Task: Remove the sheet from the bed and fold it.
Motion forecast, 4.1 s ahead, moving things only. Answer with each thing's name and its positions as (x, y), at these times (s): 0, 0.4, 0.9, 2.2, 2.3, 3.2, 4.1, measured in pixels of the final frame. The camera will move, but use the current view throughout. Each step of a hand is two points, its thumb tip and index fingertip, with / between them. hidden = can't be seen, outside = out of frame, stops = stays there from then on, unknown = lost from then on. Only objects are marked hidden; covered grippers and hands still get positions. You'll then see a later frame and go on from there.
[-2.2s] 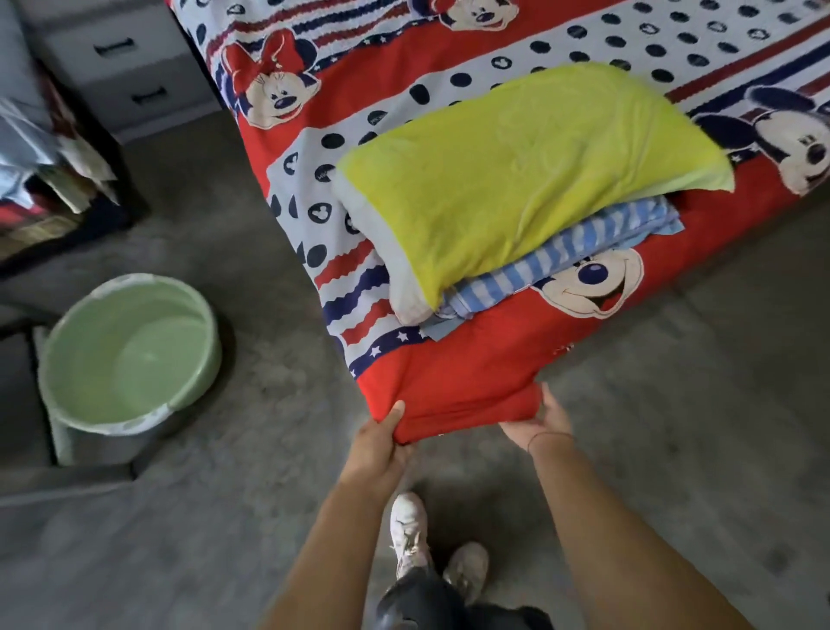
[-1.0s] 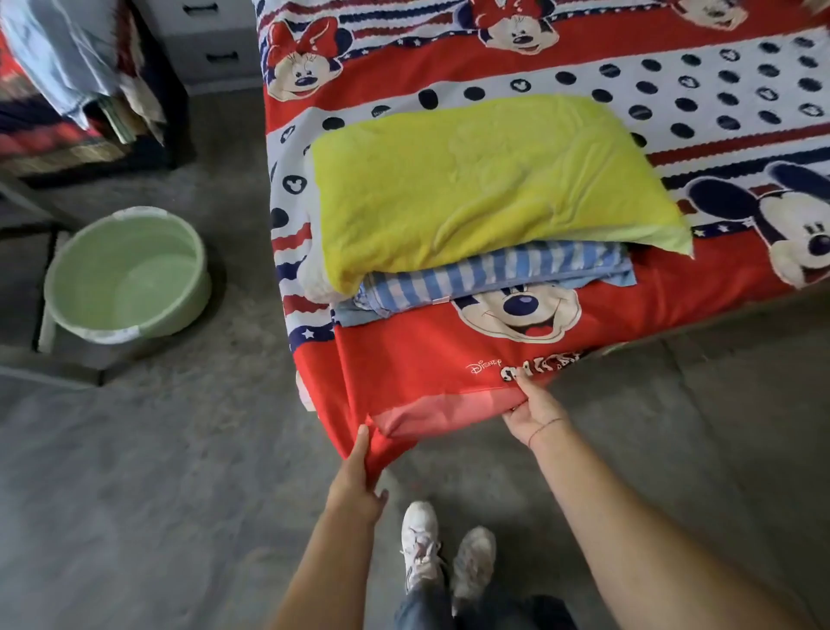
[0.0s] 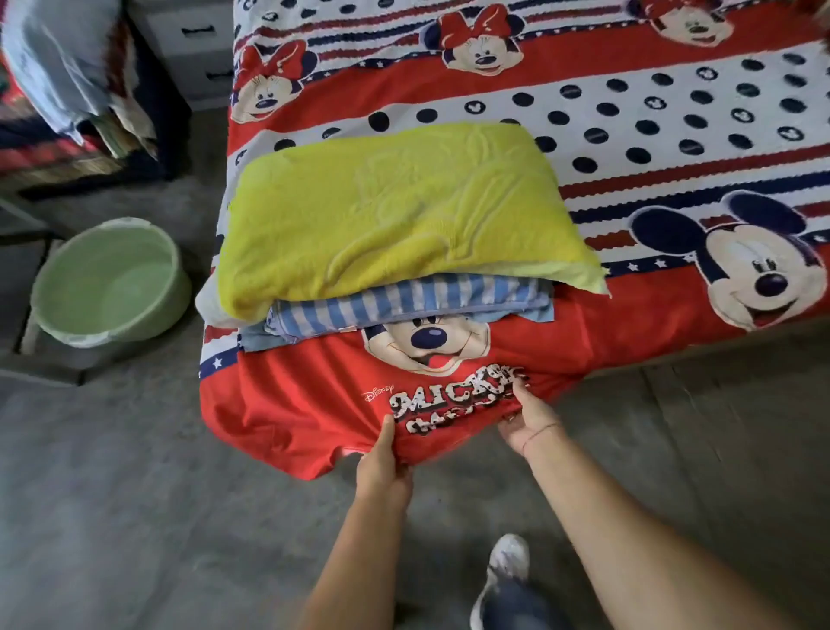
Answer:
red, white and blue Mickey Mouse bed sheet: (545, 104) (587, 101) (631, 105) (708, 102) (711, 99) (812, 99) outside
left hand: (401, 413)/(402, 416) (513, 410)/(513, 412) (612, 388)/(620, 402) (739, 374)/(740, 378) (729, 385)/(731, 387) (824, 371)/outside outside
right hand: (505, 376)/(498, 374) (541, 400)/(528, 398) (616, 410)/(615, 408) (772, 348)/(757, 355) (799, 327)/(778, 331) outside outside

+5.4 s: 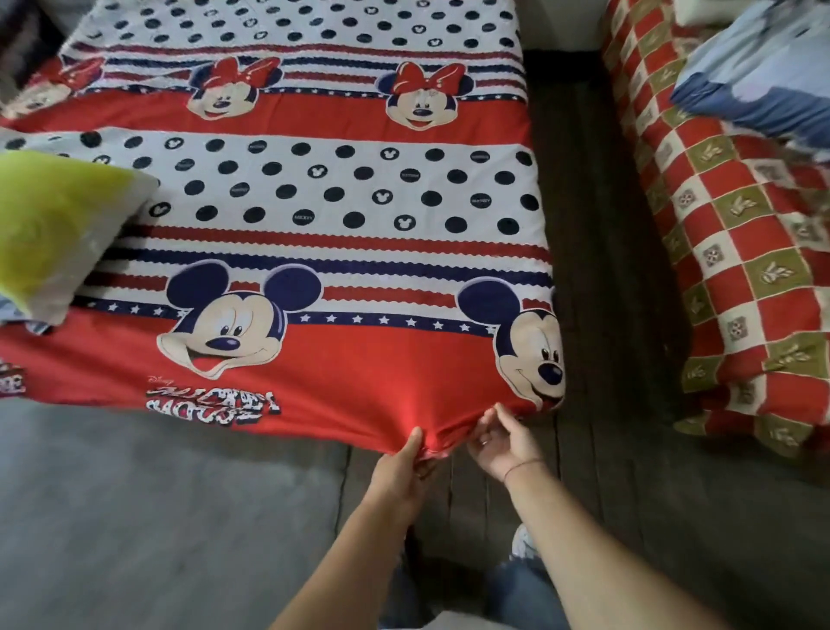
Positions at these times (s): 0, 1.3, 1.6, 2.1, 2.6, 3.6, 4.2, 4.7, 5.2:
red, white and blue Mickey Mouse bed sheet: (298, 182) (351, 196) (390, 186) (439, 206) (420, 202) (503, 188) (492, 175) (511, 142) (486, 138)
left hand: (425, 433)/(432, 438) (428, 444)/(428, 446) (602, 428)/(599, 436) (597, 436)/(603, 447) (561, 444)/(570, 453) (676, 417)/(675, 419) (652, 341)/(671, 358) (621, 322)/(619, 319) (616, 259)/(614, 264)
right hand: (487, 403)/(488, 408) (586, 409)/(562, 410) (593, 437)/(576, 446) (596, 392)/(570, 439) (608, 396)/(602, 400) (588, 329)/(570, 356) (619, 312)/(605, 315) (610, 264)/(590, 277) (605, 246)/(596, 252)

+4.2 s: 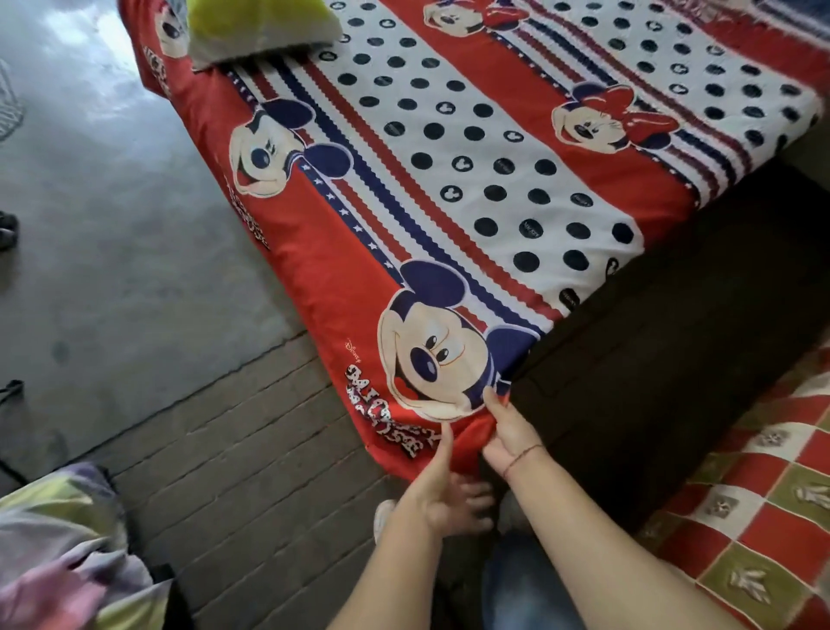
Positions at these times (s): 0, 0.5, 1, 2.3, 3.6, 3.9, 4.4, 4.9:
red, white and blue Mickey Mouse bed sheet: (473, 162) (517, 148) (522, 140) (605, 104) (646, 71) (636, 63) (701, 39) (713, 27)
left hand: (450, 418)/(483, 475) (464, 391)/(464, 385) (530, 347)/(539, 359) (648, 259)/(646, 265) (720, 208)/(705, 214) (682, 225)/(661, 240) (792, 151)/(804, 156) (782, 168)/(790, 166)
right hand: (480, 388)/(472, 380) (515, 341)/(497, 341) (553, 340)/(542, 338) (688, 235)/(642, 250) (743, 170)/(726, 183) (782, 138)/(765, 150) (824, 130)/(791, 150) outside/(810, 123)

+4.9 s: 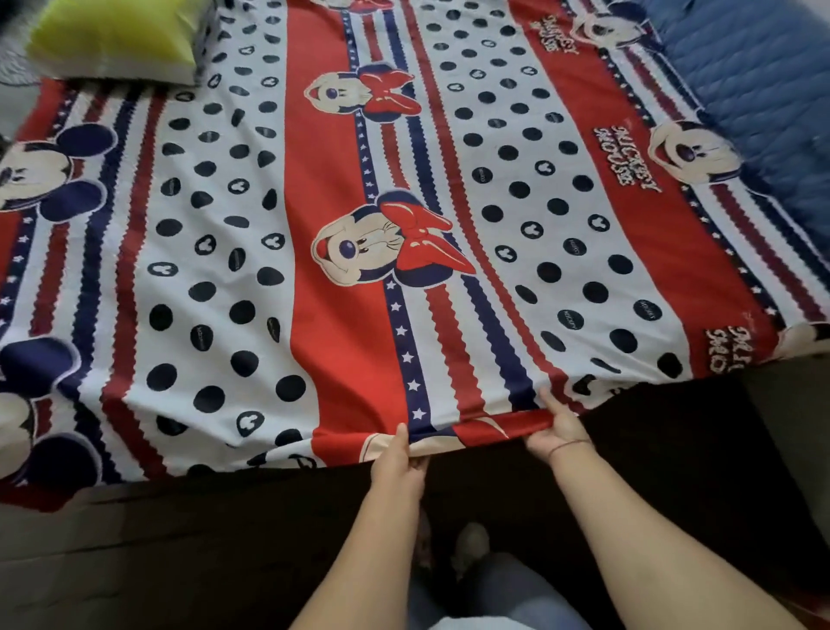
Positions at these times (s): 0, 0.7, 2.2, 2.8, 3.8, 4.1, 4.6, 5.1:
red, white and blue Mickey Mouse bed sheet: (383, 214) (452, 204) (625, 211) (683, 208) (708, 218) (739, 209) (797, 192) (795, 192)
left hand: (412, 424)/(414, 427) (525, 380)/(513, 380) (700, 376)/(692, 386) (779, 390)/(767, 393) outside/(823, 380) outside outside outside
right hand: (532, 381)/(532, 378) (610, 354)/(584, 352) outside outside outside outside outside outside

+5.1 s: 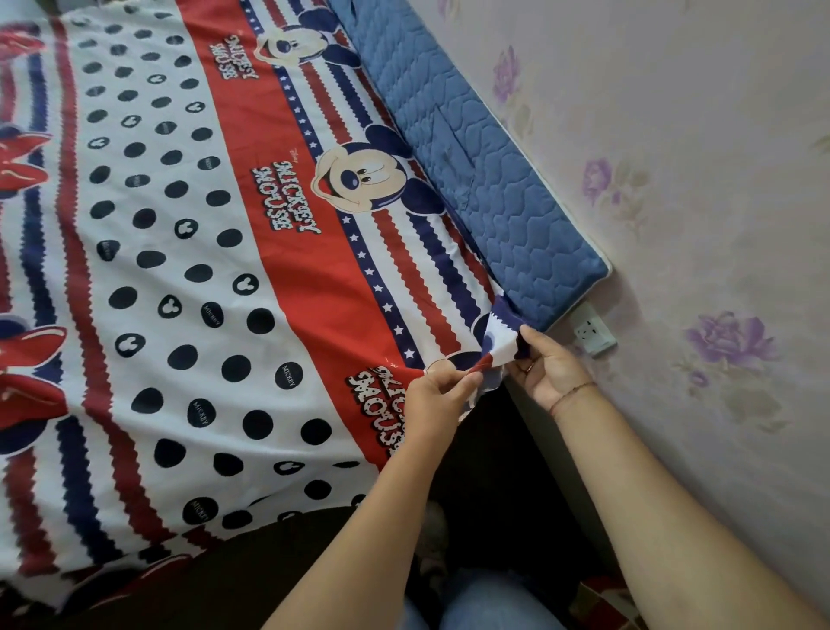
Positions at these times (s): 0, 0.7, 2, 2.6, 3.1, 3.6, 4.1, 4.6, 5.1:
red, white and blue Mickey Mouse bed sheet: (220, 286) (70, 316) outside outside outside outside outside outside outside
left hand: (478, 373)/(483, 384) (321, 371)/(330, 375) outside outside outside outside outside outside outside
right hand: (514, 327)/(509, 323) (361, 315)/(351, 317) outside outside outside outside outside outside outside

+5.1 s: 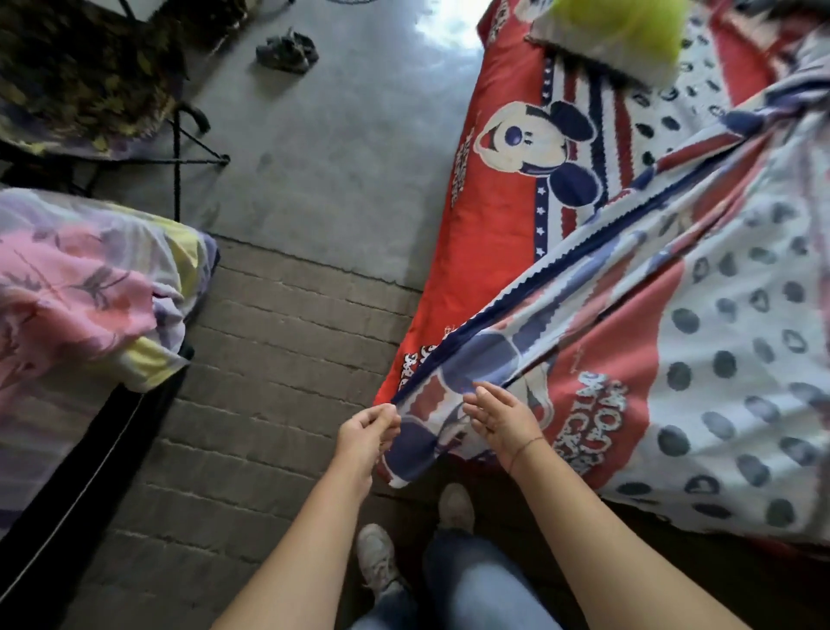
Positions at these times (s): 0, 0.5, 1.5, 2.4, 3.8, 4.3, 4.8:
red, white and blue Mickey Mouse bed sheet: (635, 273) (719, 271) (628, 299) (628, 299) (610, 313) (612, 276) (599, 248)
left hand: (392, 409)/(395, 410) (508, 322)/(508, 323) (471, 215)/(473, 218) (556, 123)/(554, 132) (630, 218)/(631, 218) (611, 148)/(608, 132) (535, 111)/(535, 88)
right hand: (477, 390)/(471, 382) (663, 383)/(657, 376) (554, 262)/(551, 269) (601, 226)/(598, 242) (615, 212)/(612, 222) (589, 167)/(587, 170) (529, 134)/(519, 140)

